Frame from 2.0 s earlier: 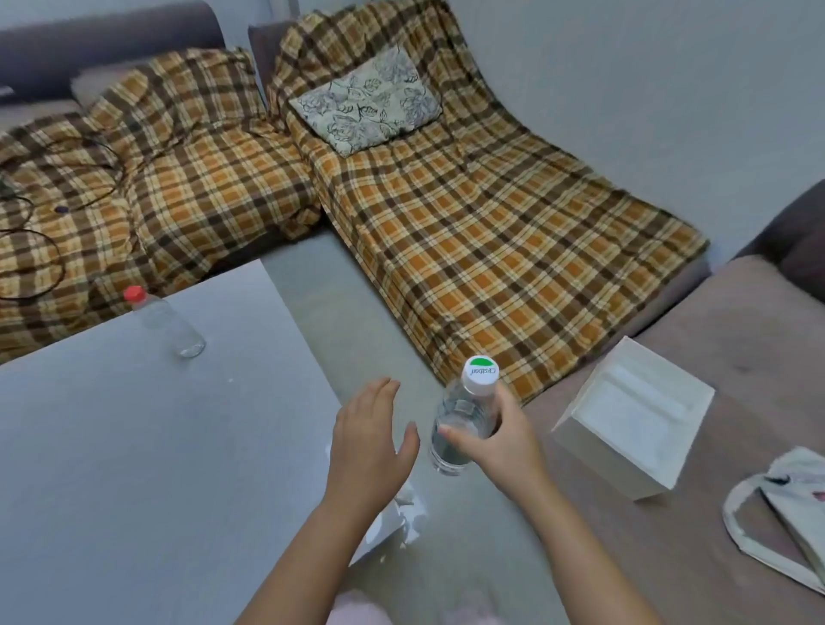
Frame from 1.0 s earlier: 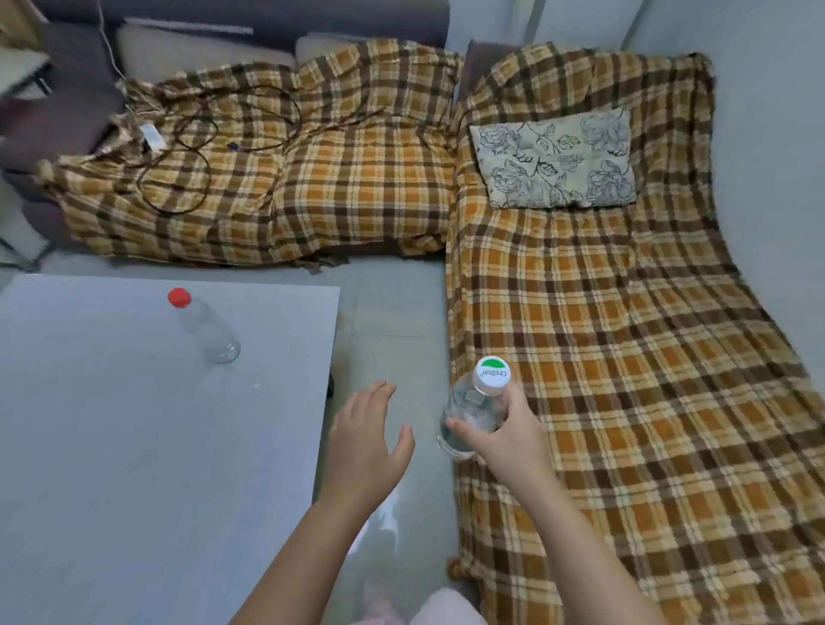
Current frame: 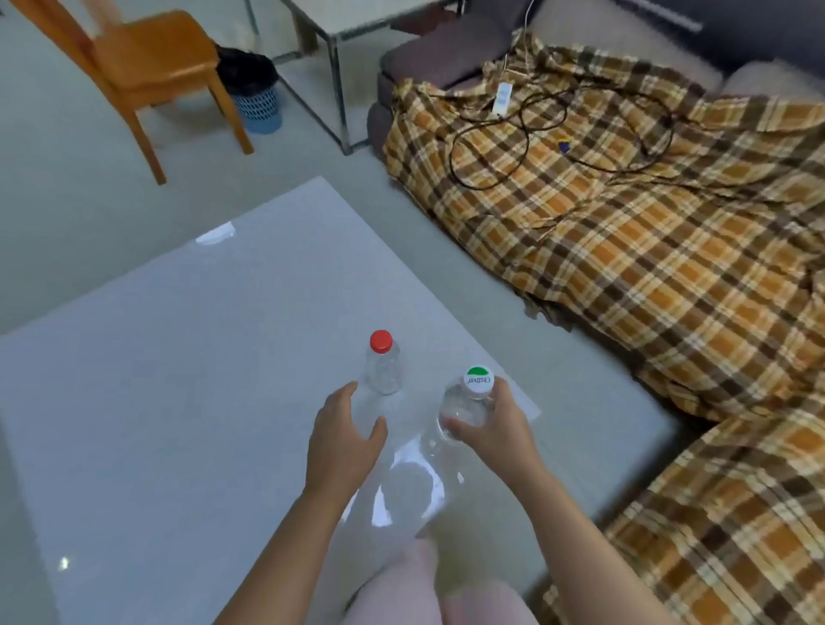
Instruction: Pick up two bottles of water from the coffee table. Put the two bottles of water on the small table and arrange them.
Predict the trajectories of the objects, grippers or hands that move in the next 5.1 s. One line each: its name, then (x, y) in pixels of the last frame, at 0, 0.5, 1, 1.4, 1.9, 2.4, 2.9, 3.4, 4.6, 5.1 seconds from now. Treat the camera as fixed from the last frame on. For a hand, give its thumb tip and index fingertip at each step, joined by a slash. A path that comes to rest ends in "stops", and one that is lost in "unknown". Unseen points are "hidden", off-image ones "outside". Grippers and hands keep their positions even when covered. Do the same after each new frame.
water bottle with green-and-white cap: (467, 403) (440, 359) (444, 350) (505, 318) (731, 275) outside (670, 74) outside outside outside
clear unlabeled bottle with red cap: (383, 365) (381, 364) (380, 355) (427, 340) (636, 277) (711, 207) (600, 89) (496, 11) outside outside
left hand: (381, 416)/(352, 380) (402, 371)/(363, 343) (404, 358)/(378, 337) (456, 346)/(427, 315) (690, 290)/(651, 255) (760, 204)/(725, 175) (631, 83)/(608, 60) (520, 2)/outside outside outside
right hand: (443, 422)/(470, 383) (422, 370)/(443, 341) (427, 363)/(444, 336) (486, 329)/(507, 304) (701, 285)/(730, 252) (811, 207)/(822, 177) (659, 79)/(665, 57) outside outside outside

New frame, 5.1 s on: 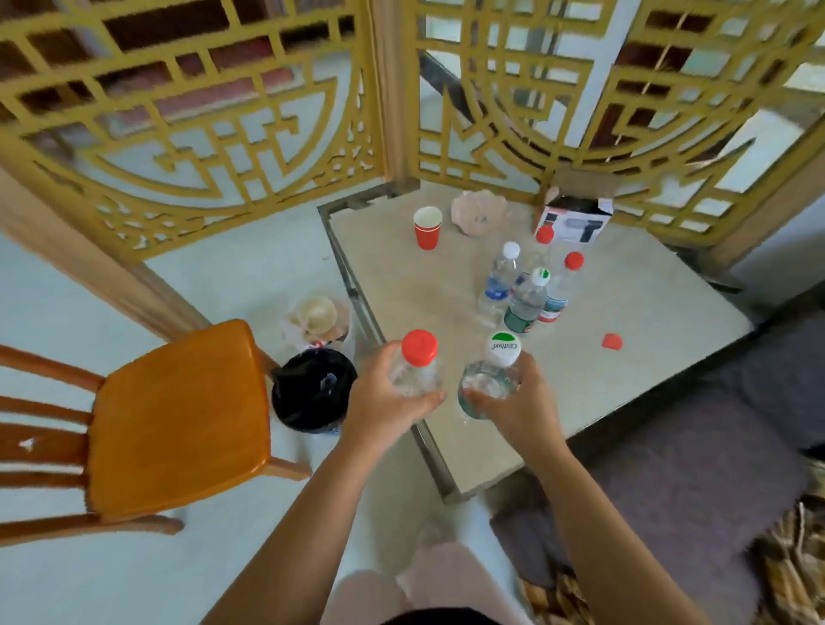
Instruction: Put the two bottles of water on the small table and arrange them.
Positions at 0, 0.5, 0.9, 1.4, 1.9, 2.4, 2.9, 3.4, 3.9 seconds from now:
water bottle with green-and-white cap: (490, 379) (491, 308) (493, 311) (492, 314) (494, 315) (495, 313) (495, 310) (493, 289) (489, 294)
clear unlabeled bottle with red cap: (416, 374) (446, 274) (464, 275) (475, 282) (477, 293) (478, 289) (473, 286) (473, 270) (471, 271)
left hand: (448, 391)/(422, 350) (460, 291)/(452, 264) (471, 290)/(471, 267) (479, 301)/(484, 273) (479, 307)/(486, 282) (478, 304)/(485, 277) (476, 302)/(481, 271) (472, 282)/(478, 253) (481, 267)/(484, 260)
right hand: (464, 390)/(495, 350) (466, 310)/(503, 297) (472, 304)/(504, 305) (473, 308)/(505, 308) (474, 311)/(508, 306) (476, 306)/(509, 306) (474, 305)/(513, 305) (485, 297)/(518, 281) (496, 288)/(508, 281)

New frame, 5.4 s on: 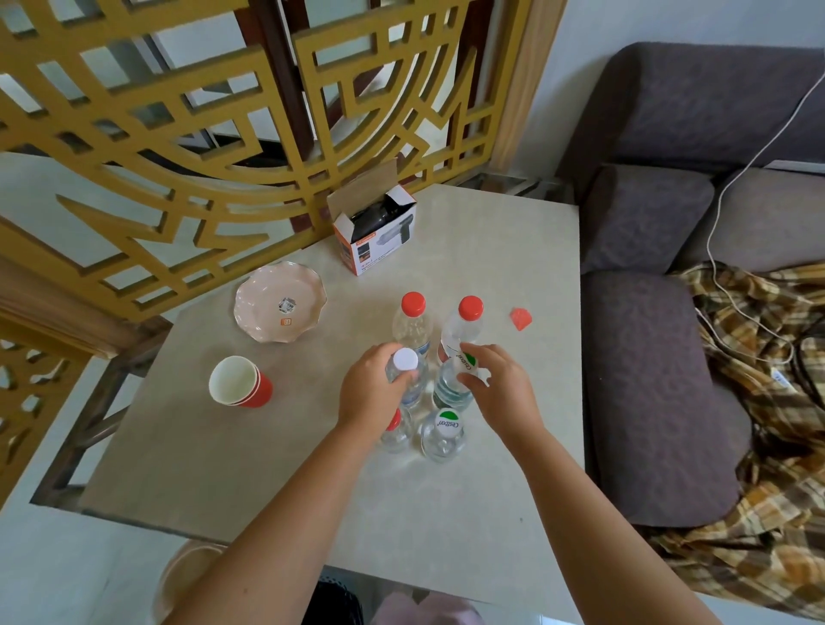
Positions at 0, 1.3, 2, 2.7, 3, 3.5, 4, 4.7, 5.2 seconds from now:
left hand: (413, 368)/(401, 345) (411, 371)/(402, 349) (412, 371)/(402, 350) (415, 371)/(398, 342) (404, 331)/(386, 305) (420, 314)/(411, 285) (420, 307)/(416, 285) (420, 316)/(416, 293) (422, 315)/(411, 287)
right hand: (461, 375)/(462, 344) (454, 374)/(451, 341) (447, 379)/(445, 353) (449, 377)/(451, 339) (473, 340)/(481, 311) (463, 319)/(471, 291) (457, 318)/(467, 297) (453, 320)/(465, 297) (455, 326)/(472, 297)

